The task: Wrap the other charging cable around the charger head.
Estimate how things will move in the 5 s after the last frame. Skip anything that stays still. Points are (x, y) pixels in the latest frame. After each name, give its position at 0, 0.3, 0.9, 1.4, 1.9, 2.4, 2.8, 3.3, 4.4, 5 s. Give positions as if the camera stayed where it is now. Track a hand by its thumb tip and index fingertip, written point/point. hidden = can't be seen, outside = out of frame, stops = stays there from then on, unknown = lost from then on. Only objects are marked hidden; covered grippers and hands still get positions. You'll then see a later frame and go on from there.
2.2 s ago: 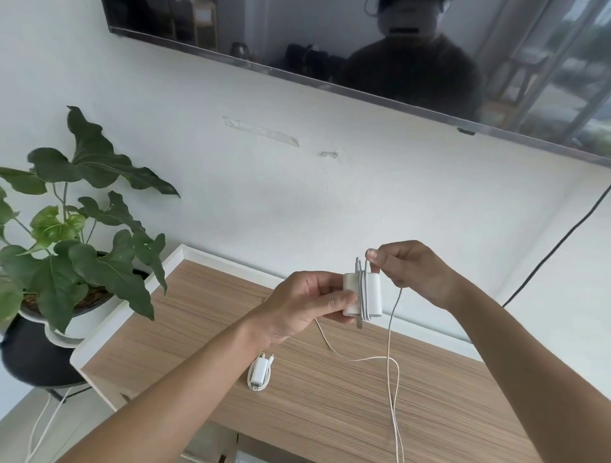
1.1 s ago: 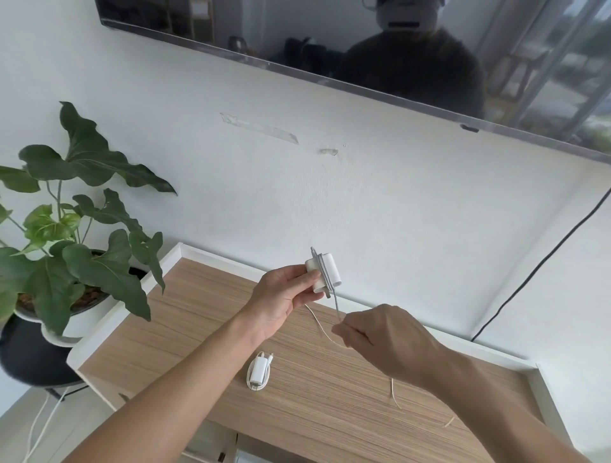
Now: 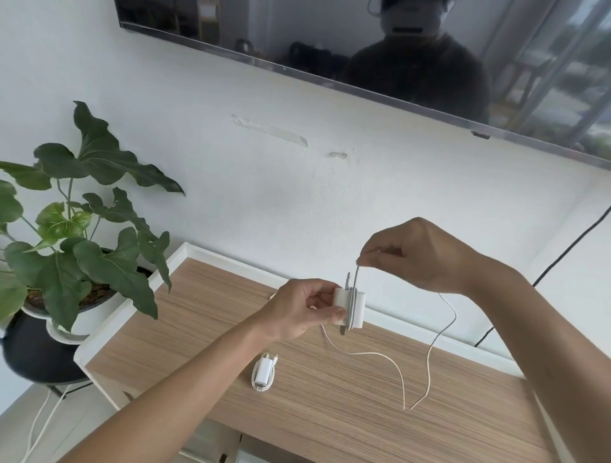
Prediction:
white charger with light grey cable: (349, 308) (362, 315) (322, 254) (316, 269) (341, 307) (352, 309) (349, 280) (335, 262) (341, 299) (365, 318)
left hand: (343, 316)/(345, 296) (346, 320)/(355, 301) (315, 264)/(318, 250) (311, 275)/(315, 268) (338, 313)/(338, 300) (341, 312)/(348, 304) (338, 287)/(349, 278) (325, 268)/(337, 262) (338, 302)/(340, 291) (349, 323)/(359, 305)
right hand: (362, 258)/(366, 270) (367, 270)/(379, 281) (355, 324)/(360, 360) (345, 341)/(385, 361) (364, 273)/(363, 294) (361, 263)/(364, 281) (352, 280)/(367, 310) (345, 313)/(363, 348) (360, 289)/(371, 312) (366, 276)/(384, 294)

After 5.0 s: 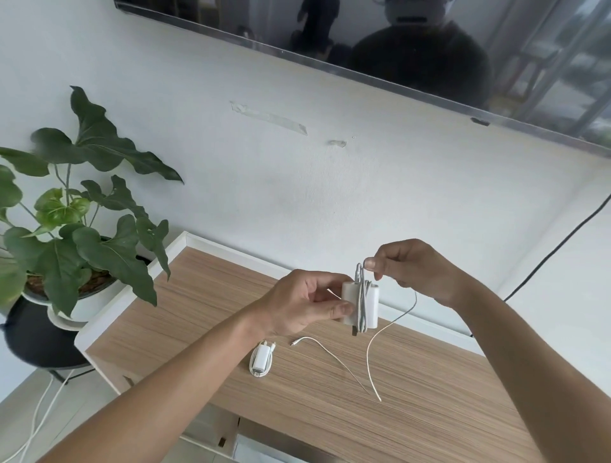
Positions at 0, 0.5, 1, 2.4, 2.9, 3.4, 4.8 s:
white charger with light grey cable: (361, 304) (348, 270) (324, 282) (350, 278) (341, 281) (349, 299) (340, 264)
left hand: (345, 308)/(354, 291) (341, 271)/(345, 265) (321, 288)/(322, 277) (341, 284)/(349, 273) (339, 282)/(339, 278) (350, 303)/(346, 296) (334, 270)/(339, 256)
right hand: (362, 262)/(380, 280) (361, 302)/(369, 335) (333, 344)/(354, 373) (353, 308)/(375, 342) (348, 316)/(384, 336) (348, 272)/(390, 290) (367, 308)/(392, 345)

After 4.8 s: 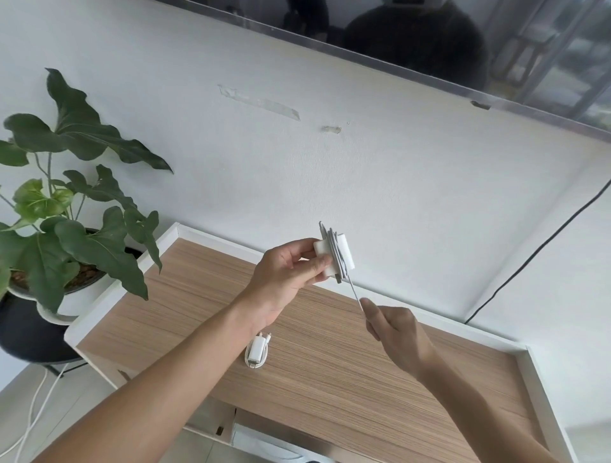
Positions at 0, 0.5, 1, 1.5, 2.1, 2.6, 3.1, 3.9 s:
white charger with light grey cable: (335, 255) (335, 265) (341, 291) (351, 307) (366, 308) (357, 281) (349, 271) (352, 282)
left hand: (329, 262)/(334, 247) (331, 267)/(333, 260) (339, 293)/(340, 285) (348, 309)/(349, 300) (355, 310)/(364, 294) (349, 286)/(356, 273) (340, 276)/(346, 267) (353, 286)/(350, 276)
right hand: (363, 300)/(388, 336) (341, 317)/(373, 339) (357, 291)/(367, 312) (361, 263)/(360, 280) (374, 273)/(380, 285) (365, 303)/(369, 329) (353, 330)/(366, 358) (382, 306)/(390, 319)

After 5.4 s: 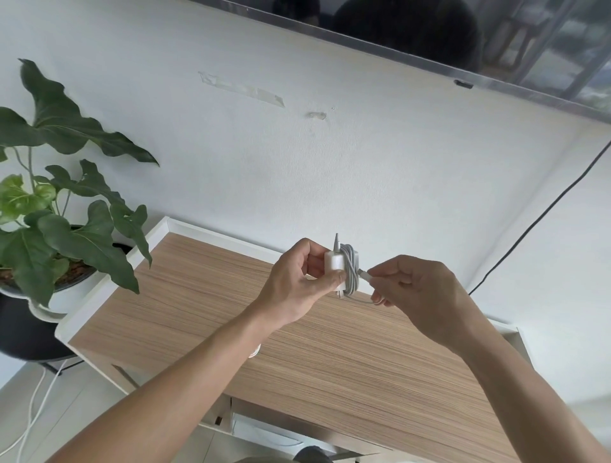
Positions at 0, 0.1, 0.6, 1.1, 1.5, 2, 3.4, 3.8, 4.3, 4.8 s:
white charger with light grey cable: (343, 270) (344, 270) (343, 265) (344, 269) (338, 264) (335, 263) (334, 269) stops
left hand: (344, 276)/(333, 263) (343, 276)/(333, 263) (341, 273)/(335, 259) (339, 276)/(335, 262) (338, 270)/(333, 259) (334, 262)/(337, 255) (333, 281)/(336, 262) (336, 282)/(338, 263) (328, 275)/(336, 259) (330, 276)/(334, 261)
right hand: (373, 278)/(371, 281) (375, 277)/(373, 280) (361, 274)/(365, 283) (359, 281)/(365, 287) (357, 274)/(359, 281) (351, 272)/(344, 266) (355, 275)/(343, 272) (346, 275)/(335, 273) (348, 271)/(344, 270) (348, 279)/(339, 273)

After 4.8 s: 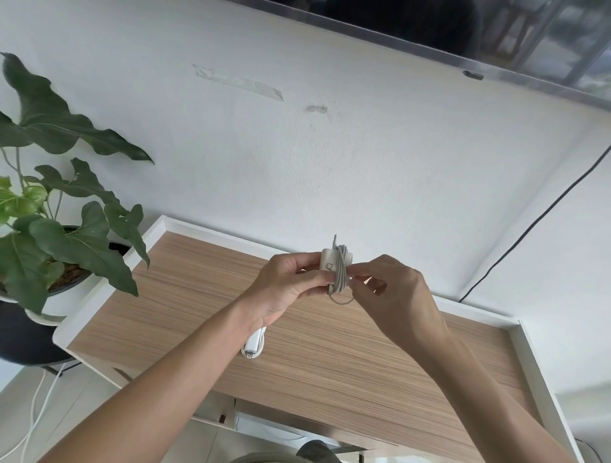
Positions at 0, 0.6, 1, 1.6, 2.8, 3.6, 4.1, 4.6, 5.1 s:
white charger with light grey cable: (337, 268) (342, 275) (348, 276) (350, 268) (316, 349) (313, 375) (315, 376) (316, 376) (311, 366)
left hand: (336, 278)/(339, 262) (341, 286)/(346, 269) (346, 290)/(350, 270) (348, 283)/(352, 260) (319, 355)/(318, 342) (314, 376)/(306, 358) (315, 389)/(308, 356) (314, 387)/(312, 355) (316, 381)/(302, 350)
right hand: (355, 281)/(345, 274) (363, 272)/(359, 268) (346, 271)/(348, 258) (363, 240)/(367, 241) (321, 330)/(317, 328) (322, 363)/(320, 361) (322, 363)/(322, 362) (327, 370)/(321, 365) (328, 361)/(319, 352)

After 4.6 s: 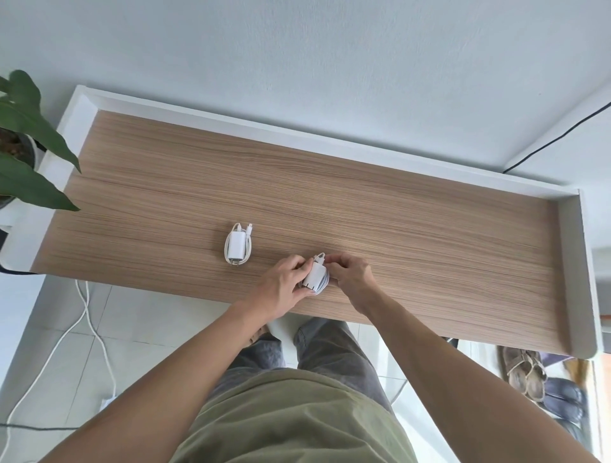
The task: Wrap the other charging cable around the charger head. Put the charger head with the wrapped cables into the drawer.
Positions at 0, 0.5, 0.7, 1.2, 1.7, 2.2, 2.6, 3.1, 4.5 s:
white charger with light grey cable: (316, 275) (310, 265) stops
white drawer with wooden front: hidden hidden hidden hidden hidden hidden (296, 320) (307, 323) (312, 357)
left hand: (313, 291)/(310, 256) (314, 285)/(298, 251) (316, 283)/(299, 253) (296, 320)/(294, 323) (261, 317)/(269, 319) (252, 280)/(267, 274) (242, 295)/(263, 295) (303, 344)/(305, 350) (293, 380)/(273, 376)
right hand: (328, 270)/(321, 265) (328, 261)/(318, 252) (321, 260)/(317, 252) (352, 276)/(351, 265) (358, 271)/(373, 251) (359, 271)/(374, 250) (358, 272)/(372, 250) (362, 287)/(365, 272) (343, 394)/(351, 386)

